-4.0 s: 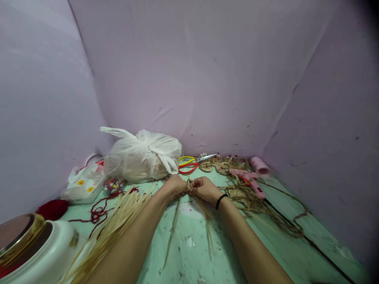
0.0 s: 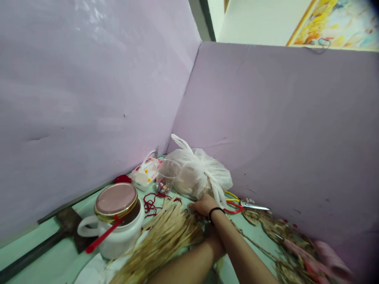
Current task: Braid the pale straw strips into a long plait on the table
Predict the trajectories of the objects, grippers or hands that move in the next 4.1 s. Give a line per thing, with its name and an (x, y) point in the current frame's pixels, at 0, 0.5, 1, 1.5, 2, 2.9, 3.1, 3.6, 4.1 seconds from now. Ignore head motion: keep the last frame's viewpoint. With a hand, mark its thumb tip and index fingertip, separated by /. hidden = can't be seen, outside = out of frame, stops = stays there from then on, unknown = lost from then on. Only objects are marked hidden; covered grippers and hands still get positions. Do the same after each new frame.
pale straw plait with loose ends: (221, 241) (228, 237) (235, 234) (236, 233) (235, 232) (234, 233) (236, 235) (237, 232) (236, 232)
pale straw strip: (191, 220) (217, 206) (261, 263) (258, 265) (255, 266) hidden hidden hidden hidden
right hand: (193, 207)/(196, 210) (220, 185)/(224, 189) (244, 240)/(244, 241) (242, 241)/(239, 240) (239, 240)/(234, 240) (239, 242)/(236, 240) (246, 248)/(241, 242) (245, 241)/(243, 234) (236, 237)/(239, 241)

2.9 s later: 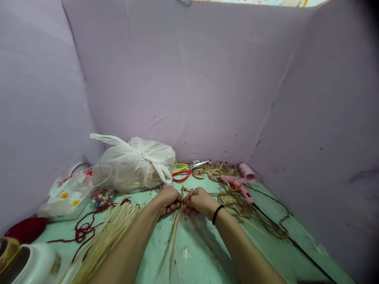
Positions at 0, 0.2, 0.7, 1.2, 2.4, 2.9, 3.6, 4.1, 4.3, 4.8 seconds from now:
pale straw plait with loose ends: (182, 200) (183, 201) (184, 198) (183, 199) (192, 200) (184, 200) stops
right hand: (187, 205)/(183, 206) (190, 207)/(185, 205) (189, 201)/(186, 198) (185, 202)/(186, 204) (188, 205)/(192, 202) (187, 205)/(188, 204) (189, 206)/(188, 207) (191, 197)/(193, 200) (186, 202)/(185, 204) (186, 206)/(187, 205)

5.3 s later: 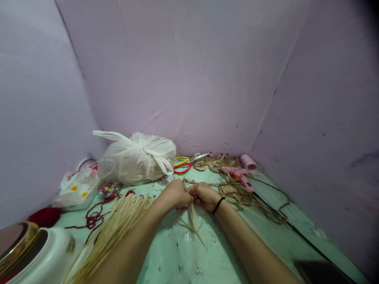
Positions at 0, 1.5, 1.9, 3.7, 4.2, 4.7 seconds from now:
left hand: (189, 199)/(187, 202) (186, 194)/(182, 194) (187, 195)/(182, 195) (188, 196)/(191, 199) (188, 197)/(189, 200) (188, 197)/(186, 199)
right hand: (189, 196)/(190, 195) (190, 207)/(189, 211) (193, 187)/(192, 186) (188, 196)/(188, 196) (191, 199)/(190, 199) (193, 199)/(194, 202)

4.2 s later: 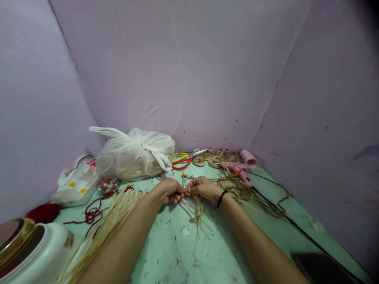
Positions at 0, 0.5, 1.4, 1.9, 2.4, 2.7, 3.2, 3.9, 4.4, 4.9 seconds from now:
left hand: (186, 193)/(188, 195) (186, 193)/(184, 195) (185, 192)/(180, 192) (181, 196)/(180, 197) (189, 200)/(188, 199) (183, 190)/(185, 193) (183, 197)/(182, 197) (184, 194)/(179, 194) (179, 199)/(178, 202) (190, 206)/(188, 204)

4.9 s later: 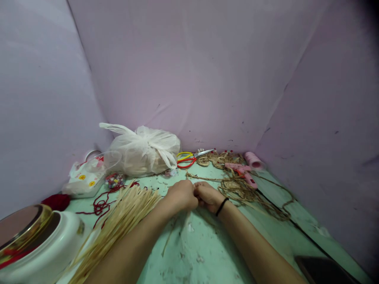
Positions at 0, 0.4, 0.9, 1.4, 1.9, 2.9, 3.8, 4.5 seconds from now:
pale straw strip: hidden hidden hidden hidden hidden hidden (132, 209) (143, 193)
left hand: (194, 203)/(192, 201) (188, 192)/(191, 195) (189, 196)/(187, 197) (189, 195)/(183, 196) (192, 195)/(185, 196) (191, 198)/(185, 200) (143, 193)/(142, 194) (145, 176)/(144, 178)
right hand: (193, 196)/(195, 194) (190, 195)/(191, 195) (195, 197)/(196, 200) (193, 204)/(194, 206) (192, 197)/(192, 198) stops

